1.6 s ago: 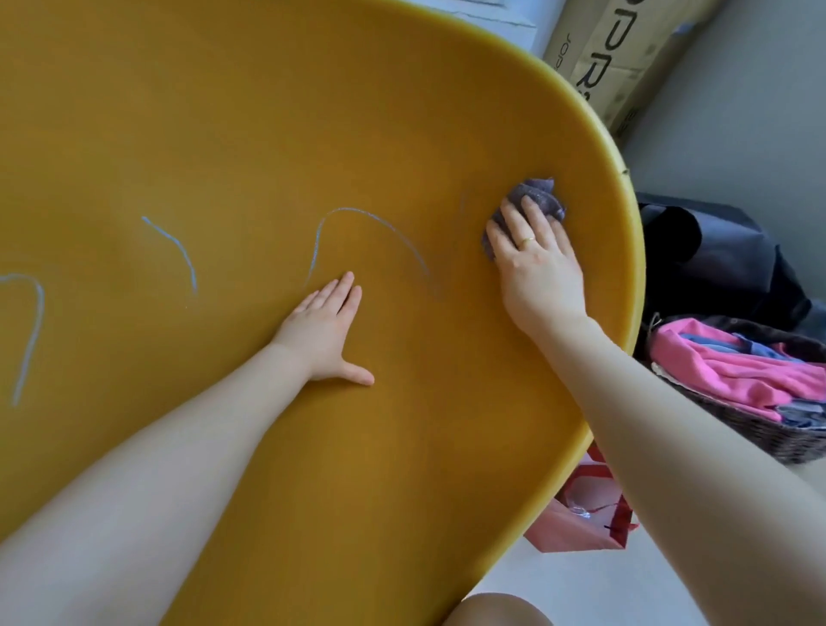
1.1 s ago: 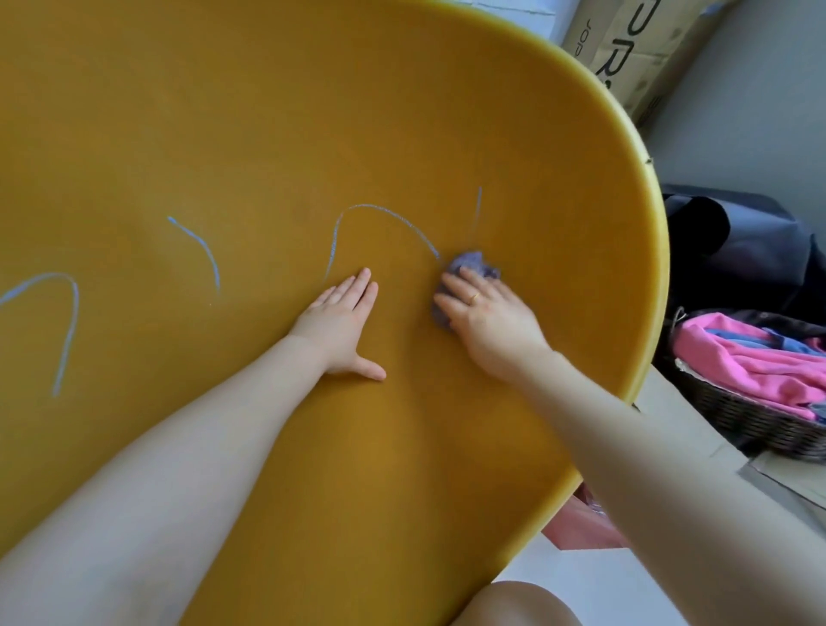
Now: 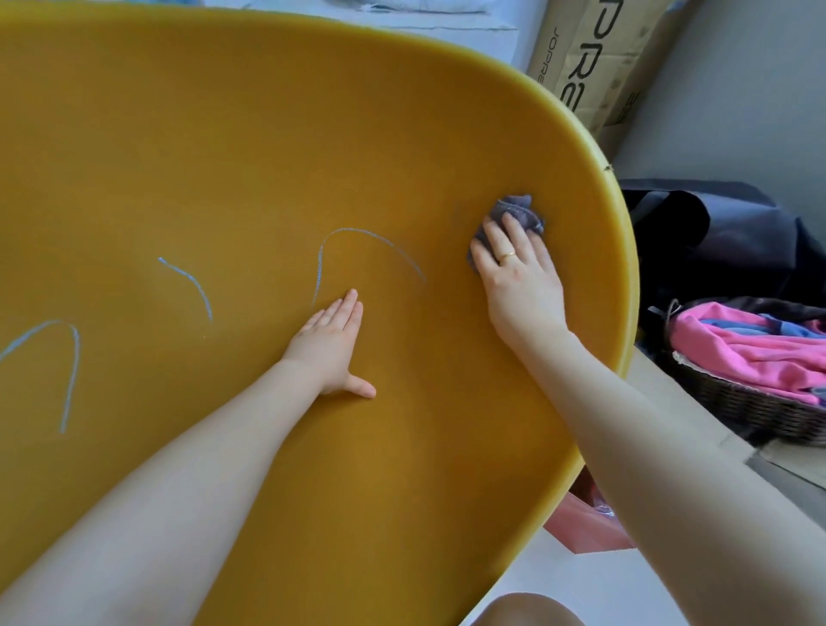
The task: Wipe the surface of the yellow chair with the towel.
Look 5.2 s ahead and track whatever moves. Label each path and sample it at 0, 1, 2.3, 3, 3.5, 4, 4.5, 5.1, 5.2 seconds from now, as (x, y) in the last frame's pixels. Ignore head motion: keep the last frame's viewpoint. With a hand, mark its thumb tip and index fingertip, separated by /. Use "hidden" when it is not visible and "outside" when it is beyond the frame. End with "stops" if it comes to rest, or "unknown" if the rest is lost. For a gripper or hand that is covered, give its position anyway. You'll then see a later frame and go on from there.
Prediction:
small purple-gray towel: (508, 230) (381, 318) (588, 148) (399, 268) (406, 190) (384, 187) (345, 243) (367, 85) (339, 142)
left hand: (380, 387)/(360, 292) (368, 388)/(320, 292) (423, 302)/(413, 201) (346, 337)/(316, 239) (323, 336)/(301, 226) (315, 333)/(271, 224) (307, 332)/(266, 225) (250, 237)/(248, 122) (252, 239)/(244, 125)
right hand: (490, 272)/(481, 253) (364, 347)/(356, 319) (564, 193)/(562, 156) (387, 297)/(374, 266) (404, 221)/(387, 183) (380, 212)/(358, 180) (340, 267)/(317, 236) (365, 128)/(339, 85) (342, 178)/(318, 146)

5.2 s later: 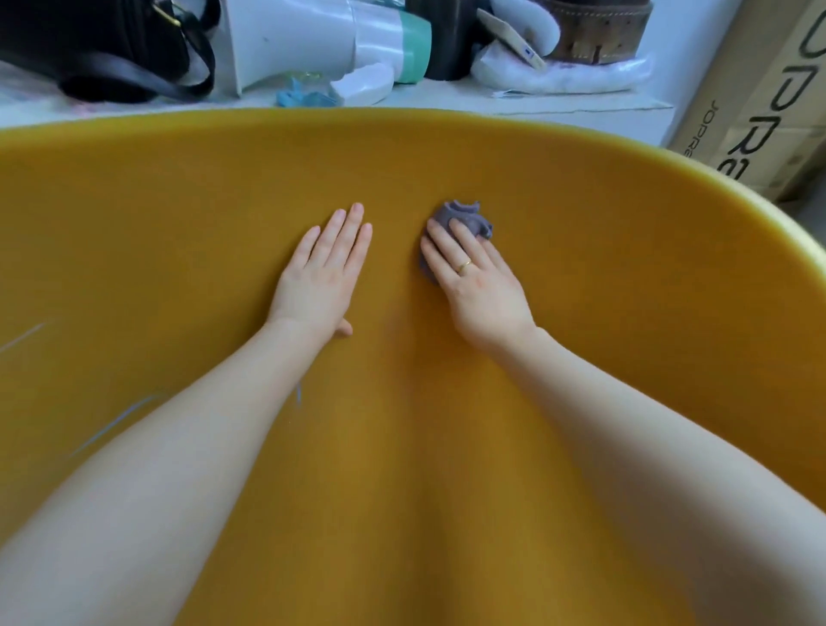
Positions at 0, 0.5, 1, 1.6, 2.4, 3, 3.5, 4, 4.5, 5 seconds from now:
small purple-gray towel: (456, 234) (457, 183) (409, 337) (416, 208) (356, 204) (336, 206) (351, 294) (391, 145) (324, 373) (302, 335)
left hand: (350, 326)/(362, 216) (353, 322)/(342, 211) (348, 315)/(341, 207) (345, 309)/(311, 202) (270, 341)/(251, 222) (267, 345)/(213, 229) (266, 349)/(216, 232) (260, 321)/(232, 193) (256, 401)/(206, 289) (255, 401)/(210, 291)
right hand: (455, 273)/(432, 236) (456, 225)/(436, 192) (412, 369)/(390, 347) (418, 253)/(391, 212) (348, 245)/(333, 198) (325, 241)/(314, 198) (336, 327)/(331, 288) (370, 183)/(372, 134) (330, 403)/(308, 380) (289, 376)/(282, 330)

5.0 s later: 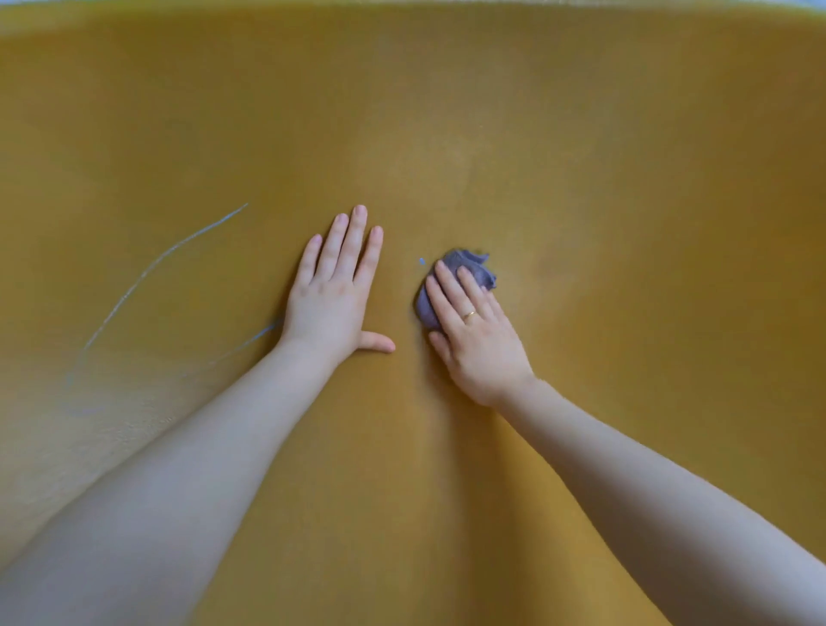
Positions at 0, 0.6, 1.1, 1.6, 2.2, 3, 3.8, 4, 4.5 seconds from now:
small purple-gray towel: (454, 287) (479, 118) (433, 263) (428, 111) (410, 42) (309, 38) (298, 66) (332, 209) (342, 170)
left hand: (394, 345)/(374, 220) (396, 340)/(376, 217) (364, 321)/(364, 192) (313, 248)/(308, 94) (314, 247)/(307, 94) (231, 290)/(167, 128) (231, 290)/(148, 131) (231, 282)/(156, 132) (260, 294)/(204, 153)
right hand: (435, 327)/(432, 276) (454, 164)/(460, 107) (425, 301)/(413, 259) (398, 163)/(407, 97) (383, 98)/(384, 27) (304, 102)/(304, 54) (307, 117)/(271, 63) (338, 245)/(307, 213) (347, 213)/(318, 175)

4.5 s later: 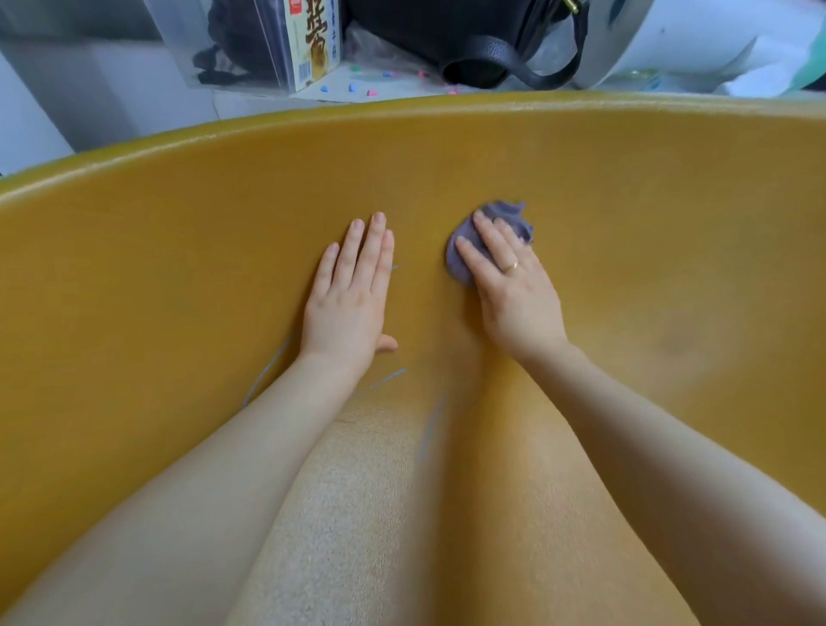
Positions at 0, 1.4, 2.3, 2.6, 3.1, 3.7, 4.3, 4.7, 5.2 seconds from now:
small purple-gray towel: (488, 240) (415, 463) (416, 350) (416, 224) (389, 366) (369, 363) (353, 264) (372, 311) (303, 248)
left hand: (395, 343)/(383, 222) (365, 430)/(303, 301) (363, 424)/(305, 299) (364, 421)/(299, 300) (311, 419)/(263, 282) (291, 411)/(246, 269) (289, 407)/(245, 267) (267, 378)/(233, 221) (264, 378)/(225, 224)
right hand: (487, 277)/(464, 243) (415, 498)/(392, 469) (424, 385)/(395, 359) (420, 261)/(390, 218) (392, 398)/(365, 363) (365, 395)/(341, 363) (342, 303)/(322, 259) (356, 346)/(347, 305) (288, 285)/(275, 240)

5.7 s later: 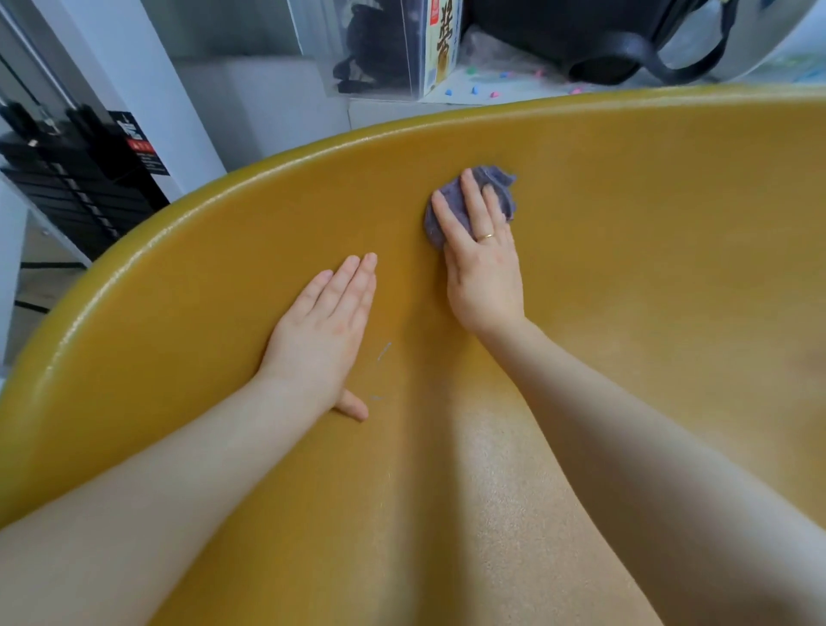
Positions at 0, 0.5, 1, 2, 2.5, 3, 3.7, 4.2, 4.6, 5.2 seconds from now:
small purple-gray towel: (470, 205) (435, 417) (406, 387) (288, 464) (398, 392) (259, 321) (242, 272) (186, 354) (296, 214) (307, 225)
left hand: (375, 403)/(369, 257) (390, 452)/(356, 314) (363, 453)/(366, 338) (122, 591)/(140, 524) (125, 579)/(137, 521) (104, 582)/(176, 454) (121, 312)/(101, 205) (130, 310)/(113, 207) (168, 246)/(179, 165) (167, 244)/(178, 157)
right hand: (457, 236)/(441, 194) (433, 447)/(406, 417) (394, 418)/(376, 377) (268, 494)/(260, 435) (374, 401)/(384, 360) (234, 342)/(242, 291) (217, 275)/(232, 221) (148, 376)/(165, 305) (264, 217)/(294, 174) (281, 245)/(291, 193)

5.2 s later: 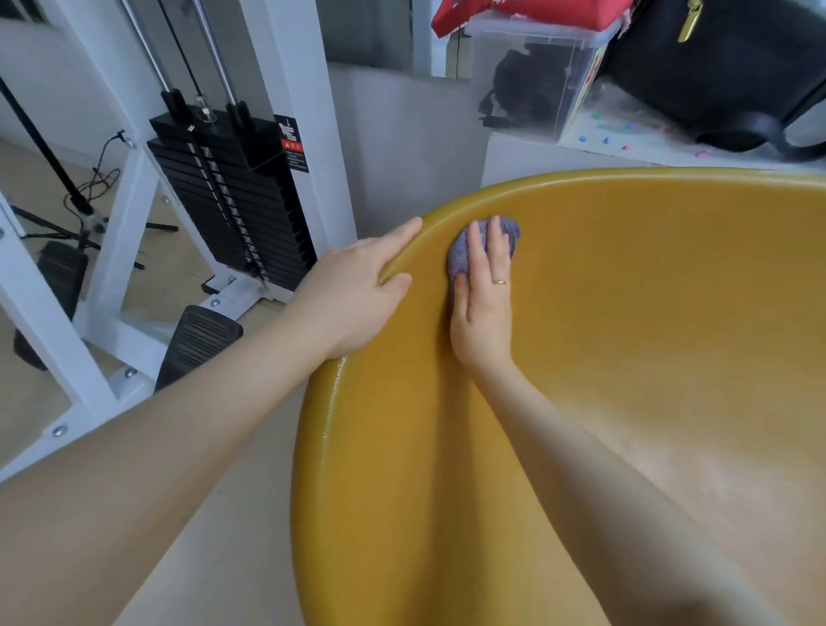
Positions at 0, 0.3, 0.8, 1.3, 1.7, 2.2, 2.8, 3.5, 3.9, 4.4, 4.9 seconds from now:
small purple-gray towel: (481, 250) (587, 211) (483, 259) (452, 340) (499, 331) (493, 430) (550, 382) (629, 340) (565, 518) (643, 568) outside
left hand: (409, 260)/(425, 196) (413, 265)/(428, 199) (411, 265)/(423, 196) (406, 270)/(420, 201) (411, 291)/(421, 216) (462, 479)/(461, 347) (478, 492)/(479, 362) (492, 499)/(518, 383) (496, 505)/(519, 384) (525, 566)/(543, 461) outside/(586, 540)
right hand: (460, 264)/(470, 222) (559, 218)/(585, 187) (465, 276)/(466, 235) (428, 360)/(429, 316) (486, 350)/(481, 315) (478, 458)/(461, 413) (539, 407)/(523, 375) (610, 371)/(599, 339) (562, 552)/(532, 508) (626, 580)/(610, 538) outside

